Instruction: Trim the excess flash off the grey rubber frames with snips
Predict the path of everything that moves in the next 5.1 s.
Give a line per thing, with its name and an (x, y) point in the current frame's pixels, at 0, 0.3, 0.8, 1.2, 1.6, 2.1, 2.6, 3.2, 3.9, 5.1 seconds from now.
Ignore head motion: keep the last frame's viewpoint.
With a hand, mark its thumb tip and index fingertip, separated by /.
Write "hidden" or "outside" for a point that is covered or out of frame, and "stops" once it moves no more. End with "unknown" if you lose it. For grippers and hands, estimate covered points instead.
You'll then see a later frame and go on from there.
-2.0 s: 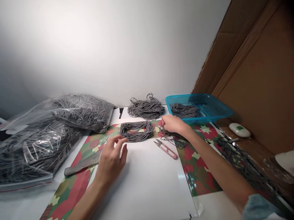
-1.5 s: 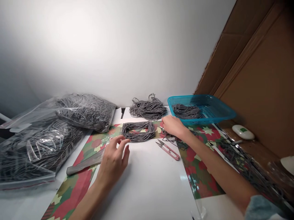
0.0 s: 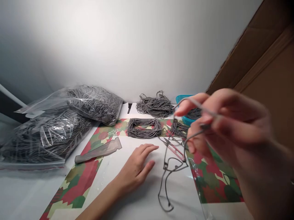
grey rubber frame: (181, 134) (164, 145) (187, 112) (188, 116) (183, 117) (167, 129) (172, 138) hidden hidden (161, 142)
grey rubber frame: (167, 186) (168, 177) (141, 157) (148, 177) (138, 179) (138, 179) (137, 180) (139, 175) (144, 163) (149, 146)
left hand: (151, 159)/(158, 149) (165, 174)/(165, 179) (141, 145)/(140, 151) (155, 175)/(150, 180) (140, 153)/(143, 150) (144, 161)/(148, 156) (142, 157)/(147, 155) (141, 154)/(141, 157) (141, 155)/(142, 153) (142, 156)/(142, 163)
right hand: (200, 119)/(199, 130) (163, 133)/(165, 135) (213, 89)/(211, 95) (218, 86)/(216, 96) (199, 98)/(195, 104) (171, 110)/(174, 119) (165, 118)/(173, 127) (153, 157)/(159, 162) (152, 144)/(166, 154) (155, 127)/(166, 142)

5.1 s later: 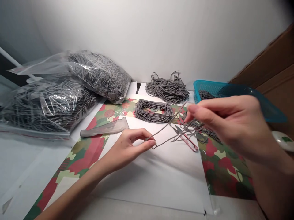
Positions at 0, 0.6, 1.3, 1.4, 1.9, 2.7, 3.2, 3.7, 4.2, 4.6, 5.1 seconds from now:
grey rubber frame: (189, 128) (195, 172) (198, 132) (198, 132) (192, 131) (189, 131) (188, 130) (187, 131) stops
grey rubber frame: (168, 131) (157, 167) (153, 156) (154, 156) (153, 156) (153, 154) (154, 153) (154, 154) (154, 152) stops
left hand: (154, 141)/(153, 147) (152, 151)/(147, 161) (142, 135)/(141, 138) (142, 136)/(141, 140) (142, 135)/(139, 140) (139, 136)/(144, 136) (138, 134)/(141, 138) (142, 140)/(141, 144) (141, 138)/(141, 138) (142, 141)/(143, 137) (139, 137)/(138, 134)
right hand: (186, 108)/(193, 129) (184, 154)/(195, 160) (192, 106)/(197, 117) (191, 106)/(198, 117) (190, 108)/(196, 118) (187, 109)/(195, 120) (183, 110)/(193, 120) (181, 112)/(194, 124) (181, 112)/(190, 124) stops

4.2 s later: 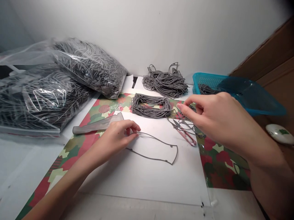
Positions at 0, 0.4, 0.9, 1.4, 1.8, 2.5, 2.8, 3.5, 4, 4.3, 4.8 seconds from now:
left hand: (138, 134)/(138, 134) (139, 137)/(141, 133) (135, 133)/(134, 130) (137, 136)/(131, 140) (136, 133)/(133, 135) (134, 131)/(132, 132) (132, 129)/(119, 141) (133, 133)/(133, 130) (133, 133)/(129, 134) (134, 134)/(131, 135) (133, 132)/(128, 136)
right hand: (179, 105)/(189, 118) (180, 106)/(190, 119) (180, 107)/(190, 120) (179, 107)/(191, 121) (180, 107)/(192, 121) (180, 107)/(193, 120) (180, 106)/(191, 121) (178, 108)/(190, 120) (175, 109)/(190, 121) (176, 108)/(187, 120) (174, 113)/(181, 119)

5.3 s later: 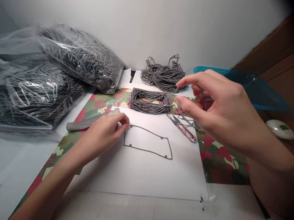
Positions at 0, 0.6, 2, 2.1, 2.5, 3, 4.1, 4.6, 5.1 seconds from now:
grey rubber frame: (188, 121) (188, 135) (164, 123) (165, 123) (165, 123) (164, 123) (178, 122) (172, 125) (178, 121)
grey rubber frame: (148, 141) (148, 141) (148, 142) (149, 142) (149, 142) (148, 142) (149, 114) (149, 131) (149, 133)
left hand: (129, 125)/(125, 129) (130, 126)/(130, 127) (130, 128)/(130, 130) (131, 128)/(130, 130) (131, 128)/(130, 130) (131, 128)/(130, 130) (125, 111)/(127, 112) (133, 119)/(128, 127) (142, 137)/(126, 150)
right hand: (180, 96)/(177, 89) (175, 120)/(165, 126) (175, 135)/(175, 142) (178, 136)/(177, 142) (175, 137)/(173, 141) (171, 135)/(172, 141) (179, 115)/(182, 120) (181, 113)/(187, 118) (179, 104)/(182, 105)

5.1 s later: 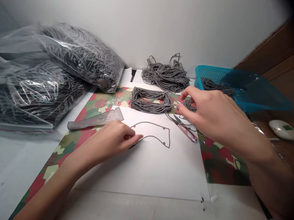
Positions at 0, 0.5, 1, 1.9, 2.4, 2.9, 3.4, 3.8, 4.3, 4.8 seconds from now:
grey rubber frame: (179, 121) (176, 120) (173, 119) (173, 119) (172, 119) (164, 121) (156, 134) (151, 147) stops
grey rubber frame: (149, 133) (146, 136) (146, 136) (147, 135) (146, 134) (125, 120) (114, 115) (115, 117) (125, 121) (134, 123)
left hand: (142, 137)/(126, 150) (130, 122)/(124, 129) (130, 125)/(127, 129) (133, 128)/(133, 130) (127, 119)/(129, 121) (98, 102)/(98, 94) (92, 99)/(87, 95) (96, 98)/(93, 98) (117, 109)/(120, 107) (134, 119)/(140, 120)
right hand: (181, 104)/(183, 104) (180, 106)/(181, 108) (179, 108)/(183, 115) (179, 109)/(188, 118) (177, 106)/(185, 114) (170, 106)/(177, 114) (154, 137)/(160, 139) (161, 126)/(159, 128) (167, 121)/(164, 121) (164, 121)/(155, 110)

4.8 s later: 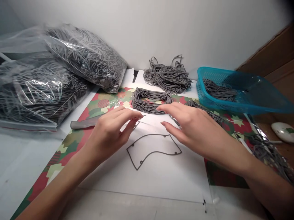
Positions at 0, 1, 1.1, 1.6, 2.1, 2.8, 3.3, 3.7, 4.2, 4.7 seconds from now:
grey rubber frame: (153, 147) (153, 146) (153, 146) (153, 147) (153, 146) (152, 148) (149, 148) stops
grey rubber frame: (137, 122) (144, 122) (144, 122) (144, 122) (144, 122) (144, 122) (144, 122) hidden hidden hidden
left hand: (136, 118)/(143, 120) (142, 134)/(144, 135) (141, 133)/(143, 135) (142, 132)/(144, 135) (142, 132)/(144, 134) (141, 131)/(143, 133) (147, 137)/(154, 132) (148, 133)/(152, 136) stops
right hand: (166, 121)/(158, 110) (175, 134)/(174, 140) (174, 134)/(174, 139) (173, 135)/(169, 138) (171, 135)/(173, 142) (169, 140)/(173, 146) (161, 139)/(162, 143) (161, 137)/(160, 140) (159, 133)/(159, 137) (157, 135)/(158, 138)

